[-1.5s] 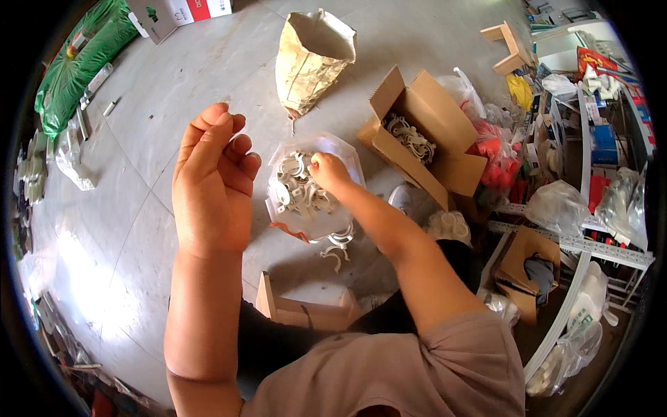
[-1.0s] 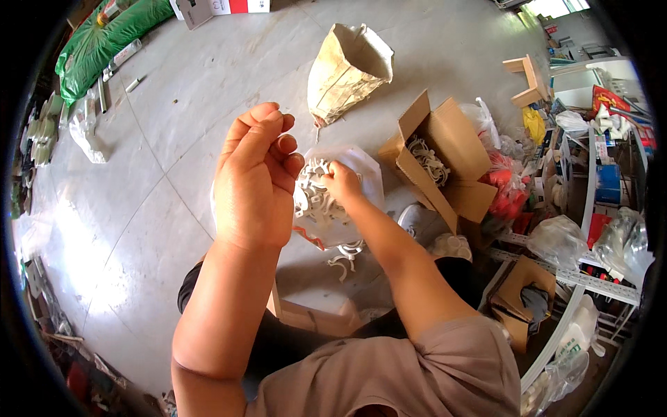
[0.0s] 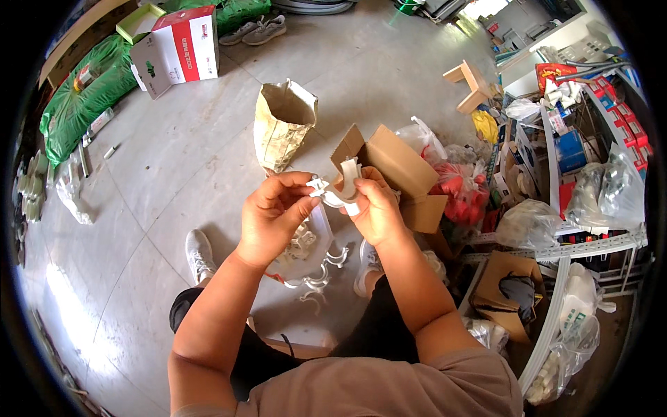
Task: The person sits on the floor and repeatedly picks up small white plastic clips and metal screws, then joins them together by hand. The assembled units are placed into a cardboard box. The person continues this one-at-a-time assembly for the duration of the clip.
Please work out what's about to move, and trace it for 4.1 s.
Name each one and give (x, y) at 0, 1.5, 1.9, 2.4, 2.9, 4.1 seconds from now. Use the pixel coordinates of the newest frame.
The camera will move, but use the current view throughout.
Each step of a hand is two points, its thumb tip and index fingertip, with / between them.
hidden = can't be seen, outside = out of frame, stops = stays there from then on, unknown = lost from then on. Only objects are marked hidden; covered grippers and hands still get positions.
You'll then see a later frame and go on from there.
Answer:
white plastic pipe clip: (340, 194) (337, 194) (344, 192) (347, 195) (360, 178) (335, 211)
left hand: (315, 204)/(310, 178) (319, 194)/(317, 194) (316, 198)/(316, 189) (318, 202)/(321, 187) (326, 215)/(324, 202) (319, 191)/(322, 200)
right hand: (358, 180)/(357, 175) (329, 217)/(339, 208) (332, 219)/(341, 207) (338, 221)/(347, 210) (331, 220)/(339, 205) (338, 206)/(327, 212)

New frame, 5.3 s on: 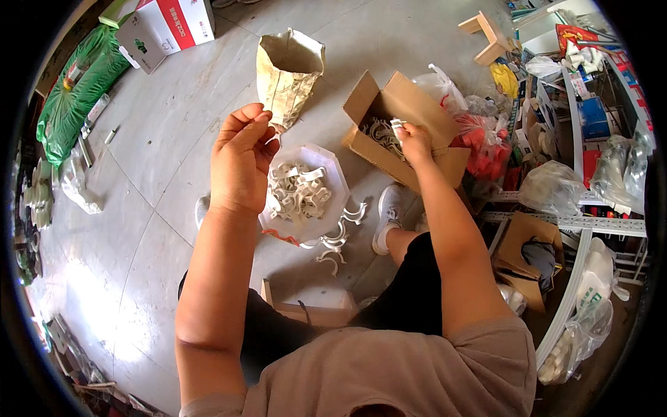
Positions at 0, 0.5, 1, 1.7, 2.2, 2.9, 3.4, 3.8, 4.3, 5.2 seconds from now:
white plastic pipe clip: hidden hidden (278, 172) (356, 155) (346, 153) (356, 164) (361, 156) (362, 156) (357, 157) (353, 174)
left hand: (262, 118)/(260, 109) (218, 120)/(214, 112) (201, 124)/(197, 118) (300, 138)/(314, 127) (344, 164)/(329, 120) (342, 165)/(339, 115) (345, 163)/(351, 151) (352, 170)/(347, 155) (348, 168)/(337, 156) (340, 153)/(345, 154)
right hand: (400, 129)/(402, 127) (299, 175)/(300, 170) (284, 171)/(290, 172) (399, 135)/(380, 144) (348, 173)/(349, 140) (359, 169)/(349, 169) (363, 160)/(350, 156) (367, 162)/(351, 157) (363, 166)/(354, 160) (356, 183)/(358, 177)

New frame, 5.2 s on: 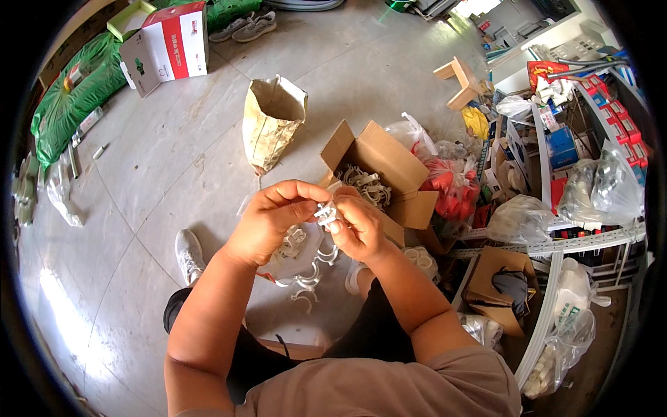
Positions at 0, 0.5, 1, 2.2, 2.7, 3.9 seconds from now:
white plastic pipe clip: (327, 214) (324, 218) (331, 216) (325, 219) (315, 196) hidden
left hand: (317, 195)/(321, 196) (313, 201)/(320, 189) (313, 208)/(322, 190) (316, 211)/(320, 199) (286, 195)/(289, 176) (232, 169)/(239, 160)
right hand: (330, 222)/(332, 217) (328, 225)/(331, 218) (335, 225)/(335, 218) (331, 225)/(321, 222) (323, 197)/(317, 202) (282, 226)/(282, 217)

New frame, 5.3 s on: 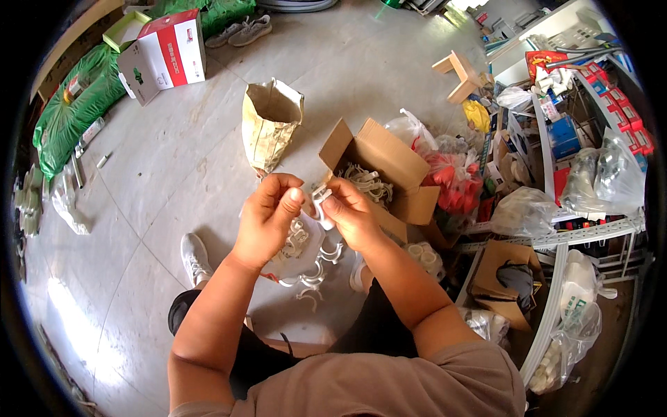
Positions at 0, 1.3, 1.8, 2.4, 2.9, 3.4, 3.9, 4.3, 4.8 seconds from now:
white plastic pipe clip: (321, 203) (316, 209) (313, 211) (354, 204) (347, 192) (318, 197) (318, 202) (319, 205) (316, 210)
left hand: (305, 197)/(301, 189) (307, 202)/(301, 193) (303, 202)/(300, 195) (299, 207)/(305, 189) (312, 201)/(314, 192) (304, 189)/(309, 193) (302, 190)/(304, 185) stops
right hand: (325, 199)/(318, 199) (318, 218)/(315, 216) (317, 217)/(314, 216) (371, 172)/(355, 183) (369, 163)/(350, 161) (323, 203)/(325, 202) (325, 208)/(322, 208) (325, 211)/(323, 210) (322, 216)/(324, 213)

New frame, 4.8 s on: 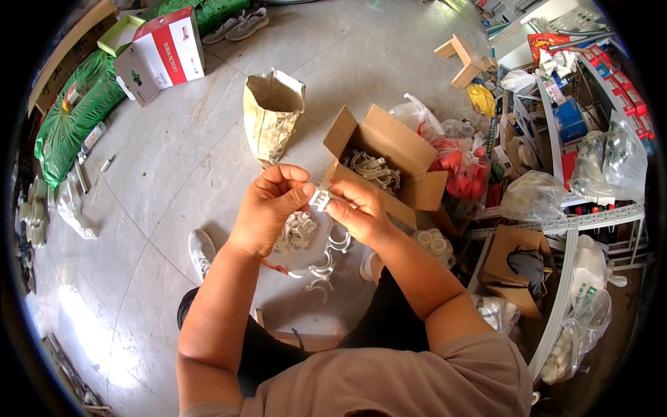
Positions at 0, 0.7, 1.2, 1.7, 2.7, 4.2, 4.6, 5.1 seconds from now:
white plastic pipe clip: (320, 199) (344, 154) (370, 158) hidden hidden hidden hidden hidden
left hand: (305, 185)/(303, 173) (262, 163)/(269, 158) (237, 169)/(244, 163) (220, 171)/(227, 167) (235, 157)/(242, 151) (224, 174)/(230, 171) stops
right hand: (326, 205)/(329, 202) (345, 166)/(349, 160) (352, 173)/(358, 158) (291, 231)/(290, 224) (297, 209)/(301, 208) (297, 230)/(293, 227) (278, 239)/(274, 232) (289, 232)/(288, 230)

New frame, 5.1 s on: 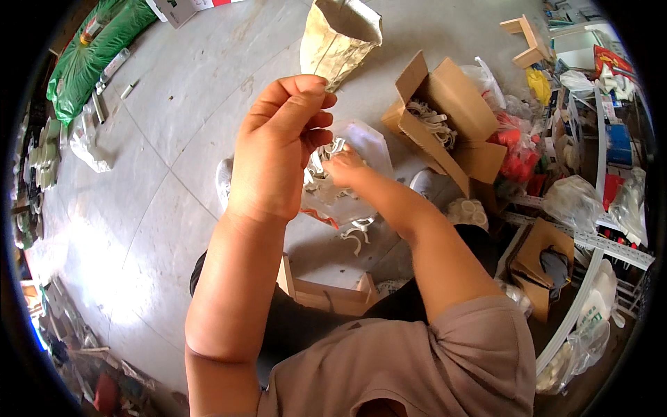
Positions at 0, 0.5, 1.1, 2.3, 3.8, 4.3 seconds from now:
white plastic pipe clip: hidden (382, 139) (437, 130) (426, 132) (436, 117) hidden
left hand: (312, 87)/(319, 86) (390, 129)/(385, 106) (429, 150)/(408, 106) (427, 178)/(412, 146) (401, 120)/(389, 101) (374, 116)/(373, 110)
right hand: (335, 173)/(334, 172) (406, 142)/(404, 133) (477, 128)/(450, 103) (423, 156)/(417, 119) (450, 118)/(445, 120) (420, 130)/(425, 123)

